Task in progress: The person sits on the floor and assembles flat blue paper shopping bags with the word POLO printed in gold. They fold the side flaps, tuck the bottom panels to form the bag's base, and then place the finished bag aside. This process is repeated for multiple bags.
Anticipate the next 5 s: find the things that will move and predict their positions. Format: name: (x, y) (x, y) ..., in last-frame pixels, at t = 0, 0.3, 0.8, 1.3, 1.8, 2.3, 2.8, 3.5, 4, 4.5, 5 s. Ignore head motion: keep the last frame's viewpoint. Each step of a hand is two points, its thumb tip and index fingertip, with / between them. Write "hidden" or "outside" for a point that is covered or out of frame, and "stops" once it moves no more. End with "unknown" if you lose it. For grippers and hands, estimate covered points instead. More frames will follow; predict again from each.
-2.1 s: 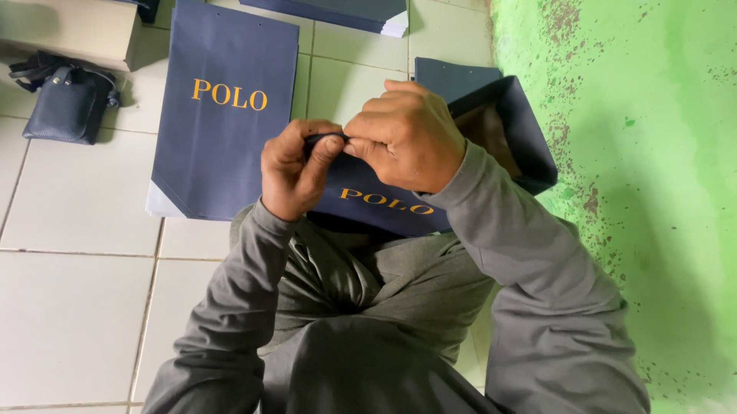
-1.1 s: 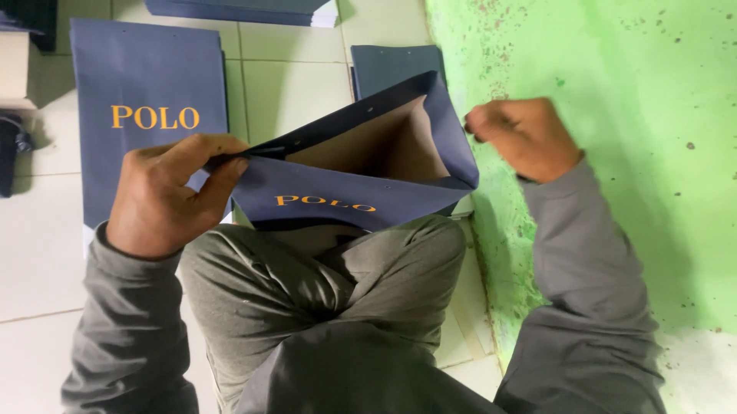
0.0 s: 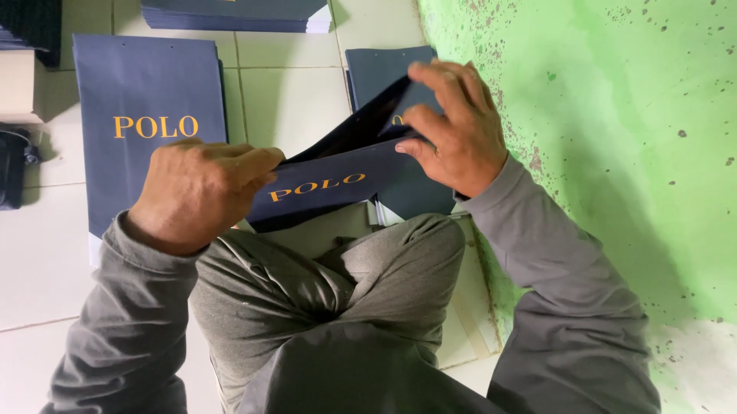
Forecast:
blue POLO paper bag: (334, 167) (330, 166) (317, 171) (311, 176) (316, 176) (305, 175) (299, 171) (308, 184) (328, 181) (330, 179) (324, 163)
left hand: (258, 162)/(266, 160) (254, 160)/(263, 161) (252, 136)/(239, 142) (326, 136)/(314, 143) (338, 142)/(322, 142) (363, 136)/(351, 125) (360, 129)/(349, 121) (367, 132)/(322, 122) (298, 145)/(235, 151) (297, 151)/(256, 136) (251, 122)/(235, 111)
right hand: (396, 140)/(414, 123) (388, 151)/(380, 74) (379, 132)/(408, 129) (349, 138)/(363, 133) (393, 129)/(394, 128) (388, 124)/(387, 120) (356, 162)/(357, 150) (401, 109)/(378, 120) (389, 118)/(400, 75) (345, 143)/(397, 127) (409, 118)/(425, 91)

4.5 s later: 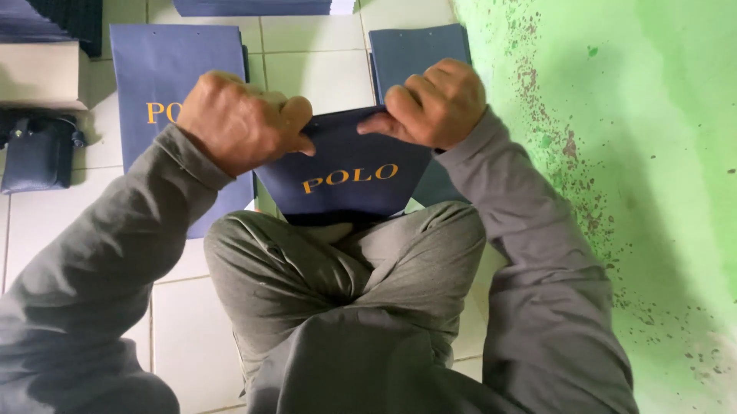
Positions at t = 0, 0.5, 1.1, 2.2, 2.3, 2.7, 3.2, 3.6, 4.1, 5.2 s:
blue POLO paper bag: (346, 163) (342, 146) (341, 130) (361, 117) (360, 107) (278, 110) (185, 135) (180, 135) (181, 139) (170, 108)
left hand: (313, 134)/(273, 118) (269, 104)/(253, 92) (294, 182)/(285, 188) (306, 196)/(300, 195) (302, 187)/(295, 191) (232, 171)/(207, 144) (137, 185)/(120, 172) (133, 191)/(120, 181) (143, 200)/(123, 190) (219, 138)/(207, 128)
right hand: (361, 127)/(416, 111) (428, 102)/(446, 73) (393, 183)/(395, 177) (402, 181)/(406, 175) (402, 176)/(407, 171) (345, 152)/(349, 151) (253, 162)/(259, 150) (242, 176)/(254, 153) (240, 185)/(256, 165) (370, 167)/(373, 155)

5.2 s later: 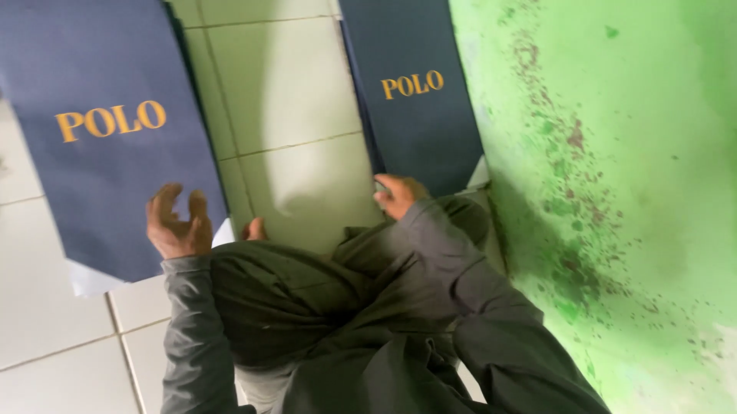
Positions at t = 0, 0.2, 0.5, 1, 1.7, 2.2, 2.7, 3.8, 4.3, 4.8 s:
blue POLO paper bag: (415, 94) (415, 94) (389, 106) (395, 112) (392, 118) (365, 142) (322, 138) (322, 217) (339, 239) (339, 262)
left hand: (199, 198)/(181, 189) (323, 184)/(318, 172) (379, 185)/(362, 177) (382, 190)/(363, 183) (379, 185)/(362, 180) (322, 202)/(314, 192) (278, 168)/(261, 168) (172, 307)/(77, 304) (183, 367)/(172, 366) (156, 367)/(183, 405)
right hand: (379, 196)/(379, 178) (449, 185)/(454, 177) (450, 194)/(464, 189) (453, 198)/(473, 194) (437, 202)/(452, 182) (417, 165)/(426, 159) (372, 186)/(372, 176) (416, 255)/(403, 240) (376, 241)/(362, 219) (353, 252)/(326, 231)

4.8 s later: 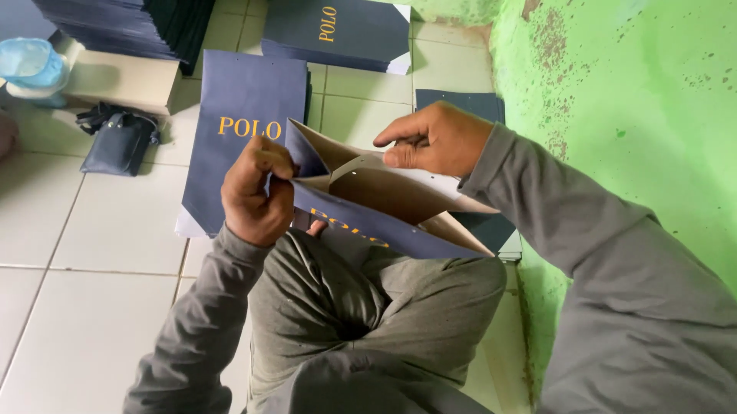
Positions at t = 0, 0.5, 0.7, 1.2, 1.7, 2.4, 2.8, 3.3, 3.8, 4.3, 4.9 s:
blue POLO paper bag: (374, 205) (375, 191) (376, 181) (386, 161) (387, 155) (390, 151) (388, 155) (385, 136) (389, 127) (385, 124) (383, 133)
left hand: (280, 169)/(292, 177) (281, 162)/(299, 166) (339, 177)/(350, 165) (346, 220)/(340, 222) (352, 196)/(343, 198) (369, 246)/(336, 199) (345, 199)/(313, 189) (343, 140)/(315, 124) (281, 122)/(273, 107) (275, 121)/(298, 124) (264, 133)/(295, 128)
right hand: (389, 158)/(378, 147) (387, 154)/(363, 139) (386, 143)/(364, 130) (425, 53)/(402, 35) (399, 50)/(387, 54) (450, 194)/(445, 182) (490, 172)/(493, 174) (429, 122)/(453, 133) (495, 133)/(501, 131) (496, 131)/(480, 121) (503, 152)/(475, 145)

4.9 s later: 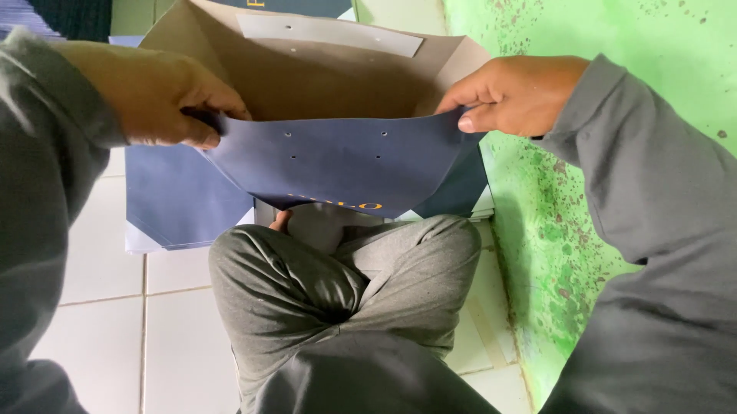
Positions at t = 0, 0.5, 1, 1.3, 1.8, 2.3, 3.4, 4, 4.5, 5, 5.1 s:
left hand: (195, 144)/(233, 132) (248, 135)/(213, 151) (263, 109)/(280, 82) (304, 165)/(281, 76) (256, 175)/(270, 119) (256, 139)/(258, 128) (216, 125)/(240, 124) (225, 120)/(250, 117) (230, 117)/(250, 122) (338, 178)/(325, 95) (336, 174)/(325, 99)
right hand: (473, 127)/(442, 122) (452, 116)/(440, 114) (452, 111)/(431, 93) (443, 107)/(421, 98) (433, 114)/(406, 108) (375, 111)/(373, 84) (394, 112)/(397, 117) (391, 120)/(387, 128) (390, 126)/(387, 132) (392, 124)/(378, 127) (395, 125)/(376, 124)

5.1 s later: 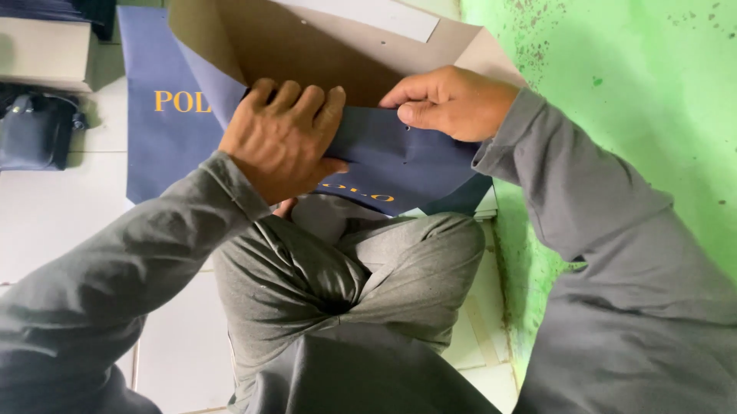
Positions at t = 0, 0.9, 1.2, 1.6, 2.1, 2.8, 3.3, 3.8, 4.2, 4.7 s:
blue POLO paper bag: (357, 115) (346, 117) (353, 115) (353, 112) (346, 115) (339, 114) (337, 93) (348, 88) (348, 79) (375, 102)
left hand: (343, 164)/(336, 84) (322, 151)/(303, 127) (325, 161)/(334, 113) (316, 154)/(333, 105) (300, 144)/(320, 105) (298, 141)/(316, 107) (315, 136)/(308, 115) (353, 128)/(329, 119) (277, 124)/(273, 87) (373, 157)/(348, 145)
right hand: (407, 116)/(387, 114) (445, 167)/(443, 125) (435, 184)/(423, 120) (479, 168)/(425, 142) (495, 169)/(438, 124) (452, 151)/(420, 117) (420, 129)/(413, 120) (394, 103)/(384, 104) (425, 48)/(413, 53) (436, 75)/(412, 52)

